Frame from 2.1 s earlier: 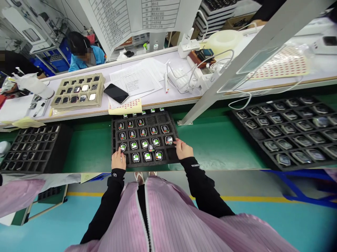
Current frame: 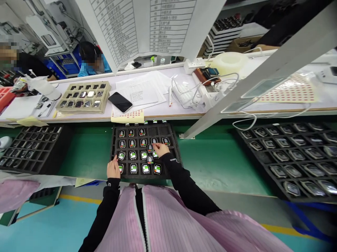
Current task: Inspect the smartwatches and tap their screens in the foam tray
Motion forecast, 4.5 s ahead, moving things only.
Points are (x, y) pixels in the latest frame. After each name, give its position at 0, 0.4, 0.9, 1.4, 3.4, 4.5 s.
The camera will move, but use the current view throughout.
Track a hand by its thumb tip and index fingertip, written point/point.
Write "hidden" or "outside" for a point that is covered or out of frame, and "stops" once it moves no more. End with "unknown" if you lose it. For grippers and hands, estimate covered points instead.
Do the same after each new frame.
left hand: (115, 161)/(117, 156) (107, 161)/(107, 156) (106, 170)/(100, 167) (111, 170)/(106, 168) stops
right hand: (154, 145)/(152, 145) (173, 144)/(172, 139) (168, 148)/(171, 140) (167, 150)/(169, 140) (163, 152)/(165, 142) (160, 152)/(160, 142)

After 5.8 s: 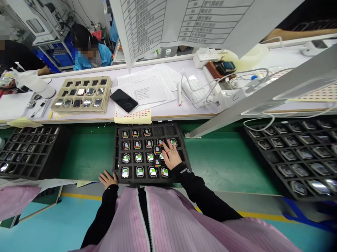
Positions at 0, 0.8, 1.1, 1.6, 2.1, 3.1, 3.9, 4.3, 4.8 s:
left hand: (115, 173)/(108, 170) (109, 163)/(108, 160) (120, 154)/(118, 147) (130, 156)/(127, 148) (129, 147)/(123, 139) (120, 152)/(114, 146) (111, 171)/(103, 169) (113, 154)/(112, 153) (126, 148)/(114, 144)
right hand: (163, 151)/(161, 141) (139, 154)/(136, 147) (137, 153)/(137, 145) (140, 150)/(138, 142) (141, 152)/(138, 142) (150, 141)/(146, 136) (138, 158)/(137, 145) (140, 158)/(140, 145) (148, 155)/(152, 140)

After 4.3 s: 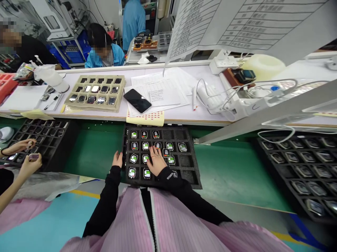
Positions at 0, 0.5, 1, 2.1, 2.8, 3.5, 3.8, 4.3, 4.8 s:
smartwatch body with lit screen: (166, 153) hidden hidden (167, 152) (165, 153) (185, 157) (185, 160) stops
left hand: (120, 153)/(118, 151) (134, 147)/(121, 142) (136, 148)/(122, 143) (116, 165)/(112, 161) (119, 170)/(113, 161) stops
right hand: (148, 159)/(150, 146) (157, 156)/(163, 142) (163, 153)/(171, 139) (171, 158)/(172, 147) (163, 155)/(164, 148) (183, 159)/(184, 152) (186, 157)/(184, 157) (166, 173)/(163, 159) (166, 170)/(164, 160)

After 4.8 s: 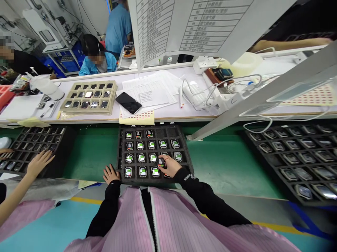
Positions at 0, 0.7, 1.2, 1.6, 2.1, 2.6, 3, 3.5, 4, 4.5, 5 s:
smartwatch body with lit screen: (161, 161) (149, 151) hidden hidden hidden hidden hidden (148, 152) stops
right hand: (161, 167)/(158, 158) (148, 156)/(149, 145) (139, 154)/(138, 139) (131, 160)/(129, 148) (138, 148)/(140, 137) (133, 156)/(129, 145) (135, 155)/(132, 143) (154, 138)/(152, 132) (152, 139)/(157, 128) (154, 143)/(156, 132) (151, 143)/(153, 131)

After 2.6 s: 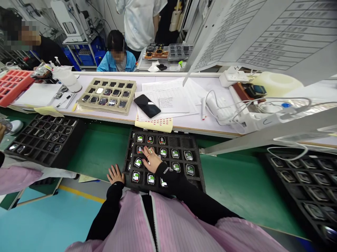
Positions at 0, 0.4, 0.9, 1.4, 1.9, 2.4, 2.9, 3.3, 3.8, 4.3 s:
right hand: (143, 159)/(140, 147) (145, 159)/(144, 146) (167, 144)/(165, 138) (165, 145)/(171, 134) (166, 150)/(169, 139) (163, 149)/(166, 137) (164, 147)/(164, 136) (158, 141)/(154, 137) (147, 137)/(149, 135) (148, 140)/(149, 141)

